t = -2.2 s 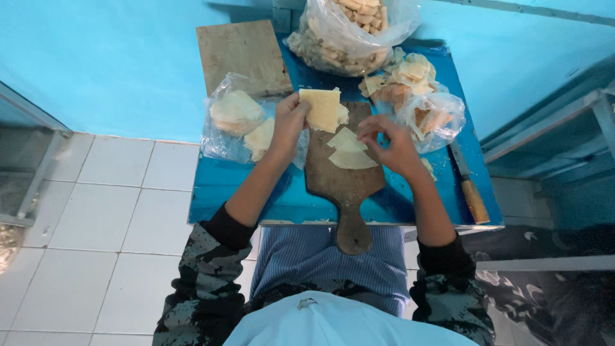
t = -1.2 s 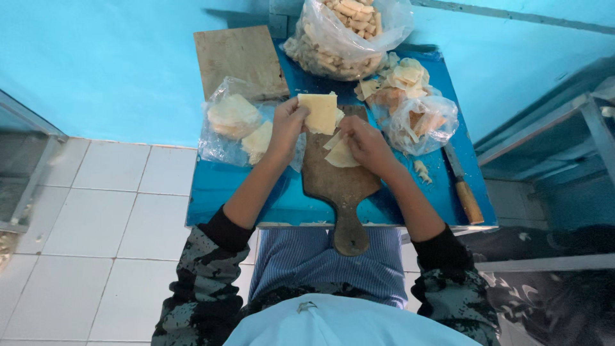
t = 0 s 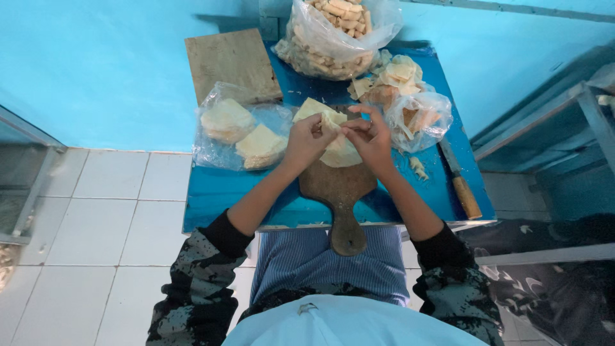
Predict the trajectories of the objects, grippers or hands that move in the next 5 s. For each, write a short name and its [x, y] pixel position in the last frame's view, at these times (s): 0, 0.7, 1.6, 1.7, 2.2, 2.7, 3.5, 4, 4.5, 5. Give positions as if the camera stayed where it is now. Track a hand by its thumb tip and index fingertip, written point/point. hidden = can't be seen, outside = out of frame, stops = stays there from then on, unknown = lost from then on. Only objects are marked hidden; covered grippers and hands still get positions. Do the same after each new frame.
small stack of pale yellow pastry wrappers: [331, 126] [314, 116] [337, 128] [337, 129] [336, 132] [339, 132] [339, 140] [309, 146] [329, 148] [328, 170]
thin square pastry wrapper: hidden [336, 156] [342, 169] stops
thin square pastry wrapper: hidden hidden hidden hidden hidden [347, 136] [363, 133] [356, 141] [346, 156] [347, 173]
left hand: [337, 131]/[324, 134] [306, 113]/[312, 107] [337, 136]/[340, 128] [339, 137]/[342, 130] [339, 133]/[337, 128] [346, 136]/[340, 132] [334, 138]/[338, 129] [332, 125]/[334, 129] [338, 160]/[336, 151] [328, 185]/[331, 180]
right hand: [345, 132]/[353, 110] [351, 162]/[345, 149] [340, 148]/[350, 127] [342, 139]/[351, 124] [346, 139]/[359, 115] [350, 139]/[362, 116] [375, 123]/[385, 109] [366, 141]/[371, 113] [361, 159]/[356, 135] [365, 183]/[348, 166]

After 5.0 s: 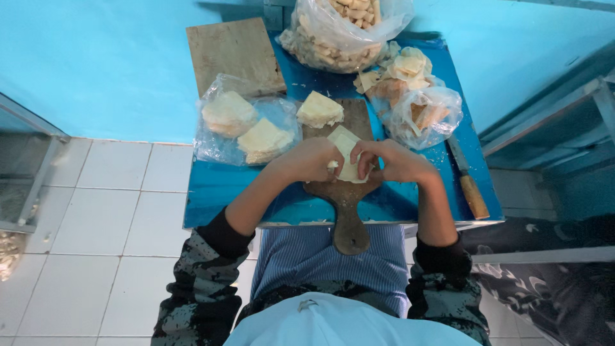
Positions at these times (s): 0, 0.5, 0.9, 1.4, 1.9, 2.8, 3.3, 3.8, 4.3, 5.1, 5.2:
small stack of pale yellow pastry wrappers: [332, 165] [299, 130] [307, 123] [341, 130] [343, 128] [325, 153] [332, 165] [331, 173] [328, 144] [342, 129] [342, 127]
thin square pastry wrapper: hidden hidden hidden hidden [351, 134] [354, 151] [350, 169] [350, 181] [347, 185] stops
left hand: [331, 180]/[335, 176] [313, 96]/[312, 111] [293, 105]/[302, 102] [339, 125]/[340, 121] [348, 134]/[342, 121] [350, 144]/[351, 136] [333, 177]/[337, 170] [331, 191]/[333, 184] [326, 113]/[330, 124] [342, 133]/[339, 132] [341, 130]/[340, 131]
right hand: [369, 179]/[353, 162] [357, 162]/[348, 146] [352, 157]/[343, 143] [343, 142]/[357, 120] [357, 133]/[361, 114] [362, 156]/[360, 118] [361, 177]/[347, 151] [368, 193]/[348, 157] [338, 157]/[349, 112] [351, 135]/[369, 110] [346, 143]/[367, 114]

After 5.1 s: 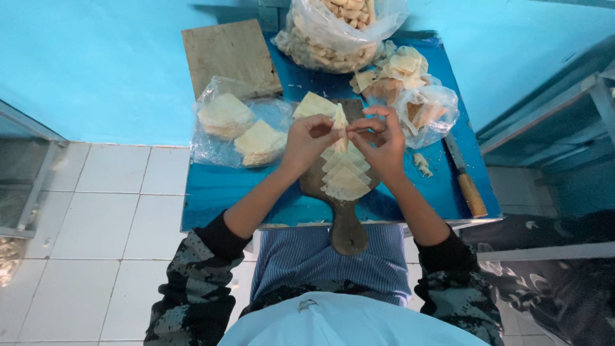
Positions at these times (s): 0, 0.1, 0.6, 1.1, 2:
small stack of pale yellow pastry wrappers: [339, 130] [339, 127] [326, 124] [316, 100] [313, 104]
thin square pastry wrapper: [344, 137] [343, 136] [363, 119] [358, 131] [346, 193]
left hand: [339, 134]/[337, 132] [339, 130]/[337, 131] [318, 113]/[321, 118] [331, 102]/[324, 83] [330, 207]/[336, 198]
right hand: [348, 136]/[366, 110] [344, 143]/[364, 114] [374, 121]/[387, 103] [362, 138]/[369, 101] [371, 201]/[362, 192]

